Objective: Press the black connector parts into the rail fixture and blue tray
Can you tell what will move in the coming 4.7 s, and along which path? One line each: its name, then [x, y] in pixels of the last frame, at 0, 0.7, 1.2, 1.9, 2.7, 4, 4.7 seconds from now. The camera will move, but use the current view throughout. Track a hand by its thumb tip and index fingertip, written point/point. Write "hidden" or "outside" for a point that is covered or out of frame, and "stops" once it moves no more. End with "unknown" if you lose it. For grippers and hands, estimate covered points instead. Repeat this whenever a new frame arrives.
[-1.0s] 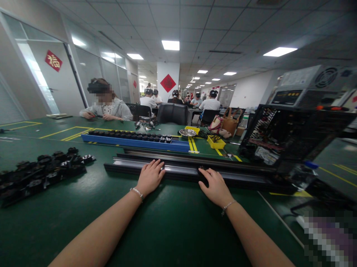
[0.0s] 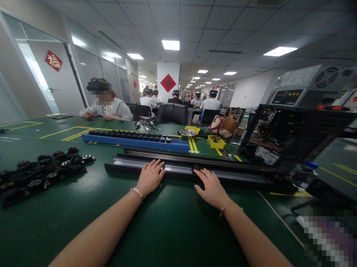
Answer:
black connector part: [196, 170] [193, 169] [190, 169] [186, 168] [182, 168] [177, 167] [174, 167]
left hand: [165, 170]/[164, 164] [164, 170]/[164, 163] [170, 176]/[171, 164] [176, 182]/[177, 165] [185, 186]/[186, 169] [182, 184]/[182, 170] [180, 183]/[179, 169]
right hand: [197, 186]/[195, 171] [193, 188]/[192, 173] [192, 190]/[190, 178] [188, 191]/[186, 179] [190, 190]/[185, 183] [193, 185]/[190, 173] [196, 184]/[190, 171]

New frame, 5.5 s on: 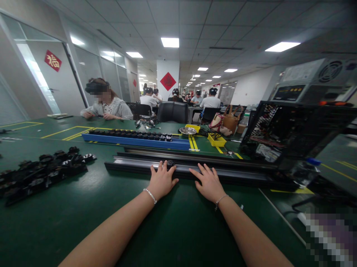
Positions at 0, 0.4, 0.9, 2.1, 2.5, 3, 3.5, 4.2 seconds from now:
black connector part: [170, 164] [169, 164] [168, 164] hidden [159, 163] [158, 162] [156, 162] hidden

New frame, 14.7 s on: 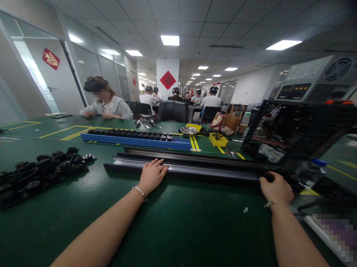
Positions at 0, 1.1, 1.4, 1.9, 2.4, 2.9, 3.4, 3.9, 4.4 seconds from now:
black connector part: [269, 177] [265, 177] [262, 176] [256, 175] [252, 175] [246, 174] [244, 174] [241, 174] [239, 174]
right hand: [263, 176]/[268, 173] [258, 174]/[259, 173] [255, 174]/[257, 173] [249, 174]/[251, 173] [246, 174]/[247, 172] [240, 173]/[242, 171] [238, 173]/[240, 171] [236, 173]/[238, 171] [233, 172]/[235, 172]

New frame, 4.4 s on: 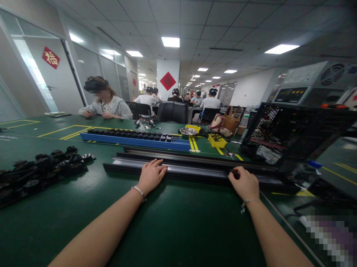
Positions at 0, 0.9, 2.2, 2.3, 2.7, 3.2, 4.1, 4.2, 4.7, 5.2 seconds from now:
black connector part: [237, 174] [231, 173] [221, 173] [220, 173] [217, 172] [212, 172] [207, 172] [206, 172] [203, 171] [199, 170]
right hand: [231, 173]/[233, 172] [227, 173]/[228, 172] [218, 173]/[218, 170] [217, 173]/[217, 170] [216, 174]/[215, 169] [213, 174]/[211, 168] [209, 177]/[207, 166] [209, 177]/[206, 166] [206, 180]/[203, 166] [203, 182]/[201, 167]

